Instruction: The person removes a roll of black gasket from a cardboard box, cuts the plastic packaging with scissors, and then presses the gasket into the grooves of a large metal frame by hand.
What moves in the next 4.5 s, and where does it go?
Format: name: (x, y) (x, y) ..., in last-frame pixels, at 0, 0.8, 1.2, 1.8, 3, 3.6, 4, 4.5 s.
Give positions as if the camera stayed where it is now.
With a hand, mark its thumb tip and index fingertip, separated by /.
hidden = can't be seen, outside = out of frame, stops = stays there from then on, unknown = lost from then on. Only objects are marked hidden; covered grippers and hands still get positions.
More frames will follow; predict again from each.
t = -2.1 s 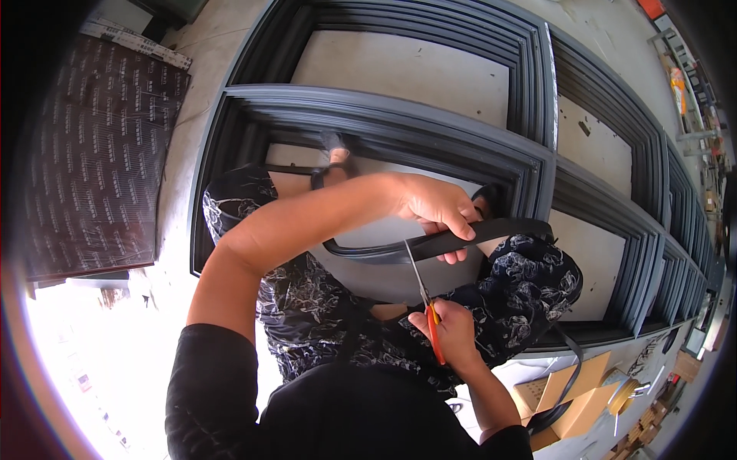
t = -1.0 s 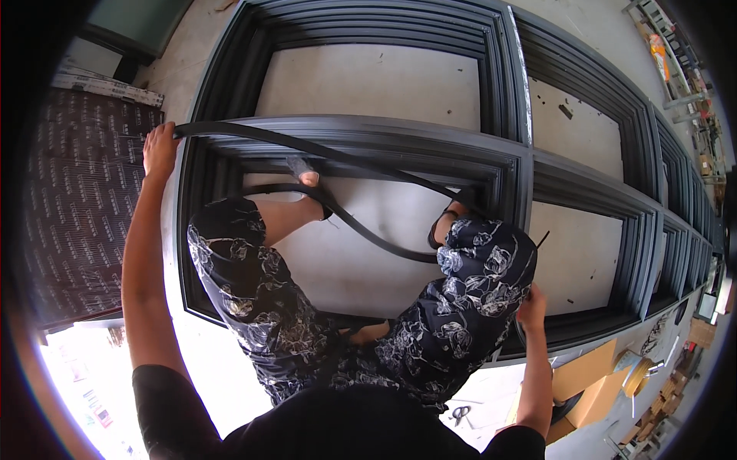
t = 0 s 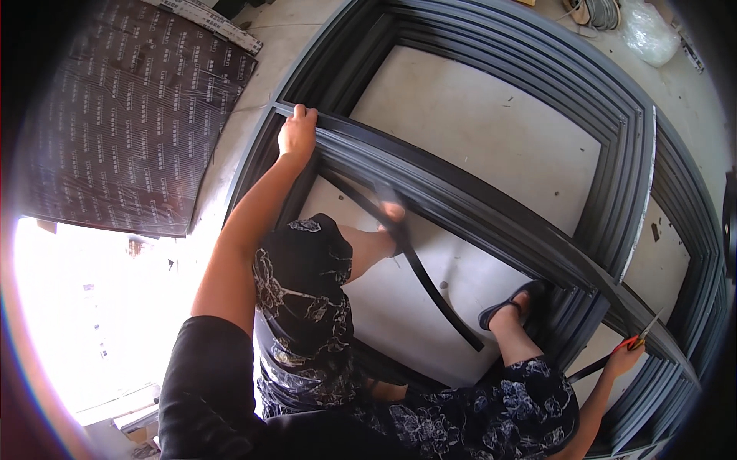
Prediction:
orange and yellow scissors: (638, 339) (614, 303) (620, 303) (598, 312) (624, 288) (618, 291) (604, 323) (530, 354)
long black gasket strip: (495, 201) (470, 208) (480, 214) (469, 198) (495, 228) (488, 223) (509, 258) (500, 366)
left hand: (308, 123)/(312, 115) (310, 127)/(303, 130) (328, 126)/(327, 125) (303, 109)/(305, 114) (279, 114)/(283, 115) (281, 115)/(286, 117) (256, 160)/(258, 165) (489, 387)/(513, 356)
right hand: (633, 341)/(641, 339) (602, 310)/(618, 302) (607, 310)/(630, 301) (591, 316)/(603, 300) (615, 307)/(626, 295) (613, 306)/(622, 297) (592, 343)/(600, 330) (508, 381)/(524, 356)

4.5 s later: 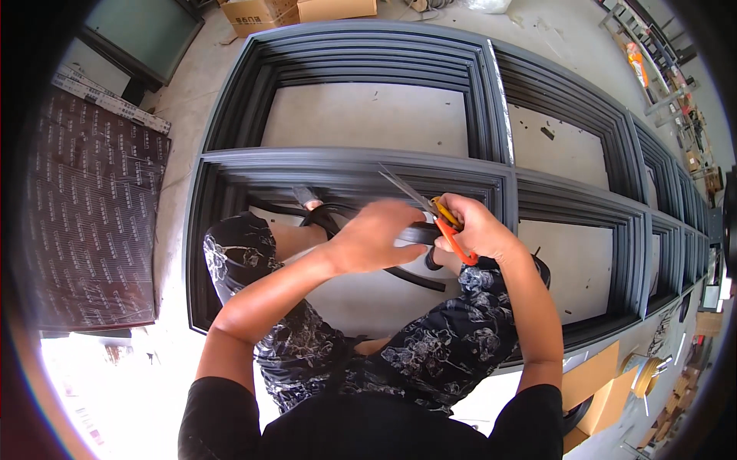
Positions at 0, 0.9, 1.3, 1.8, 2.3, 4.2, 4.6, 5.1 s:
orange and yellow scissors: (438, 215) (470, 267) (395, 303) (373, 290) (375, 289) (557, 352) (529, 351) (657, 310)
long black gasket strip: (419, 233) (403, 128) (378, 196) (372, 205) (378, 209) (422, 169) (436, 190) (431, 196)
left hand: (418, 249)/(422, 219) (258, 109)/(258, 117) (336, 223)/(331, 215) (332, 235)/(329, 234) (338, 244)/(336, 243) (293, 111)/(314, 85) (253, 70)/(273, 65) (245, 96)/(247, 97)
right hand: (438, 247)/(435, 220) (451, 289)/(452, 282) (389, 313)/(388, 316) (366, 298)/(365, 301) (367, 300)/(367, 300) (556, 343)/(561, 338) (528, 360)/(537, 351) (657, 312)/(666, 303)

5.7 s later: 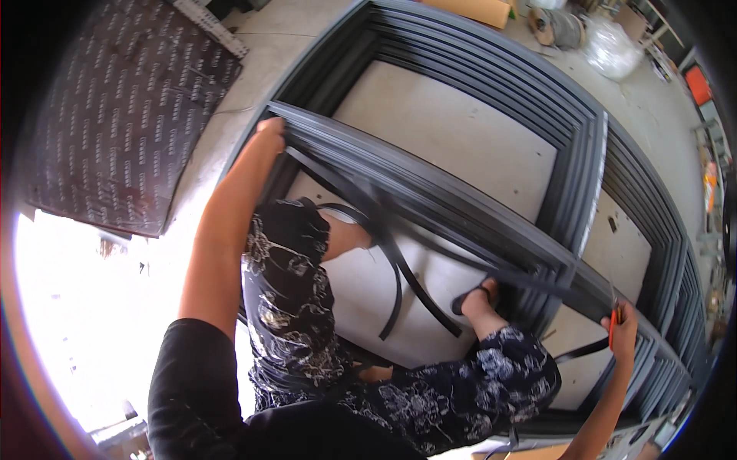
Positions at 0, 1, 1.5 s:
orange and yellow scissors: (615, 313) (599, 316) (581, 297)
long black gasket strip: (461, 253) (445, 222) (444, 244)
left hand: (283, 122)/(284, 124) (312, 125)/(317, 128) (336, 129)/(343, 143)
right hand: (606, 323)/(615, 306) (593, 319)/(604, 310) (578, 301)/(587, 286)

